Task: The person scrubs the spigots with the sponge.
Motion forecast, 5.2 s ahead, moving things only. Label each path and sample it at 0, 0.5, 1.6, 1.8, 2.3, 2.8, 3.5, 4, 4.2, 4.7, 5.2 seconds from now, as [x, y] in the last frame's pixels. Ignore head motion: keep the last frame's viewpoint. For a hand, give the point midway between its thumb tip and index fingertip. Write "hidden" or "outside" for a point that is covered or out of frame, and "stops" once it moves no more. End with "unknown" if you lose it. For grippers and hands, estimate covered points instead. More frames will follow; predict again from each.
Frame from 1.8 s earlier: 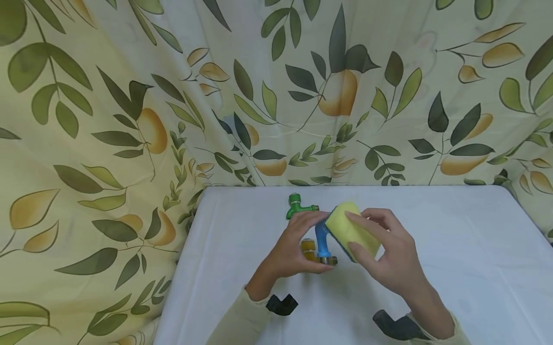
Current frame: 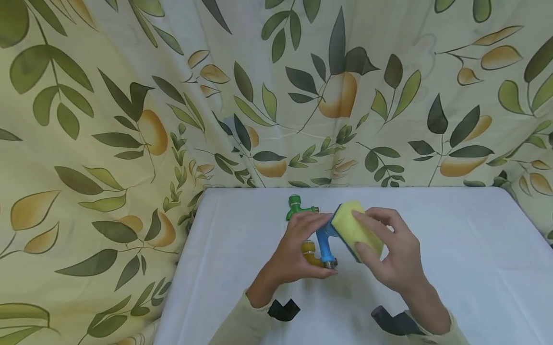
yellow sponge: [355, 230] [356, 230] [358, 230] [359, 238] [348, 229] [347, 223] [359, 217] [344, 220] [340, 223] [346, 219] [344, 223]
blue spigot: [325, 244] [325, 246] [327, 254] [323, 252] [321, 240] [314, 241] [312, 221] [312, 217] [310, 215] stops
left hand: [344, 246] [345, 246] [332, 252] [330, 247] [323, 228] [317, 216] [309, 209] [315, 209] [315, 209] [311, 208] [308, 206]
right hand: [367, 226] [365, 227] [370, 231] [371, 231] [363, 226] [362, 223] [370, 216] [353, 220] [350, 222] [354, 219] [356, 221]

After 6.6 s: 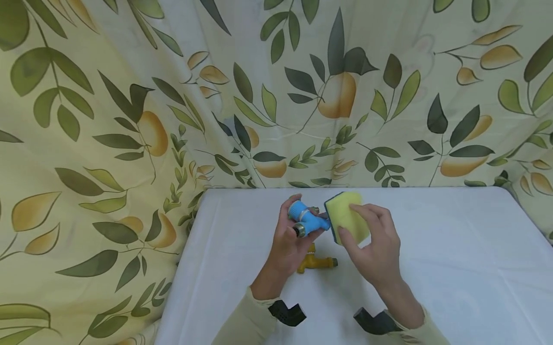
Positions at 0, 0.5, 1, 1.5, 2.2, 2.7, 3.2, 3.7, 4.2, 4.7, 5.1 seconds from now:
yellow sponge: [347, 218] [354, 220] [341, 223] [342, 219] [347, 218] [343, 224] [341, 228] [344, 219] [337, 219] [350, 217] [356, 212]
blue spigot: [308, 219] [309, 220] [313, 223] [318, 228] [308, 218] [307, 218] [310, 224] [317, 226] [319, 232] [313, 223] [310, 219]
left hand: [308, 208] [314, 205] [329, 222] [329, 223] [321, 216] [321, 216] [328, 222] [332, 229] [338, 236] [321, 221] [318, 216]

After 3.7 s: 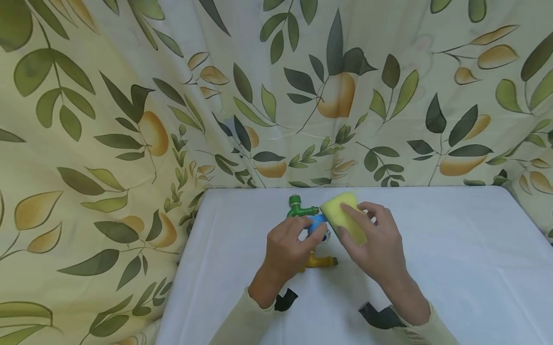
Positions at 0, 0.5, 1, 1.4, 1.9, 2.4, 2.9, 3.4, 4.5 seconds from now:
yellow sponge: [343, 218] [337, 218] [349, 216] [356, 211] [355, 213] [358, 216] [361, 221] stops
blue spigot: [317, 225] [319, 231] [312, 221] [309, 218] [308, 217] [306, 221] [305, 227] [306, 231] [306, 232]
left hand: [332, 228] [337, 235] [321, 220] [318, 216] [317, 215] [313, 213] [312, 218] [313, 221] [304, 207]
right hand: [355, 216] [348, 215] [359, 214] [363, 211] [363, 211] [368, 212] [370, 217] stops

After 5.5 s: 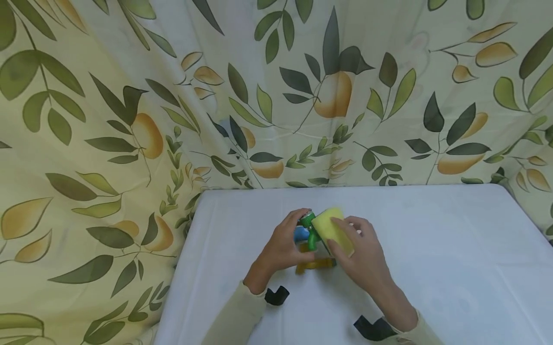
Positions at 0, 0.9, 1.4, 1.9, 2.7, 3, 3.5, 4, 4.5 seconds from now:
yellow sponge: [333, 232] [345, 224] [347, 222] [349, 222] [336, 233] [332, 240] [334, 242] [344, 228] [344, 233]
green spigot: [311, 231] [320, 236] [321, 235] [321, 234] [319, 242] [319, 250] stops
left hand: [324, 231] [330, 236] [329, 236] [329, 236] [332, 236] [335, 239] [336, 241] stops
right hand: [340, 231] [351, 227] [355, 224] [356, 224] [345, 232] [344, 240] [345, 240] [351, 233] [352, 238]

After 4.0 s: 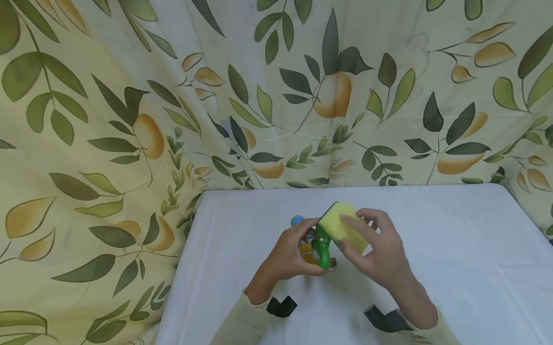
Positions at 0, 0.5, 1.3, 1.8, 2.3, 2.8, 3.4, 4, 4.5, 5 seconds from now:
yellow sponge: [343, 227] [344, 232] [342, 229] [339, 245] [338, 247] [339, 232] [339, 233] [348, 226] [337, 236] [344, 228]
green spigot: [322, 246] [320, 247] [320, 245] [311, 238] [309, 238] [314, 239] [316, 241] [325, 236] [317, 232] [324, 235]
left hand: [336, 244] [336, 243] [338, 239] [336, 238] [336, 239] [334, 233] [331, 233] [326, 232] [324, 226] [328, 229]
right hand: [350, 232] [351, 237] [349, 238] [347, 247] [345, 245] [345, 233] [350, 231] [352, 224] stops

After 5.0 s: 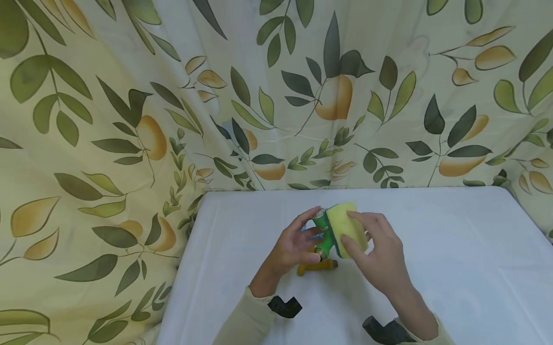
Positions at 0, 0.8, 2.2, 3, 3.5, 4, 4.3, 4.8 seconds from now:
yellow sponge: [346, 229] [349, 224] [352, 224] [353, 221] [347, 222] [354, 220] [350, 226] [349, 225]
left hand: [329, 230] [333, 231] [336, 238] [340, 244] [338, 240] [341, 242] [340, 243] [330, 229]

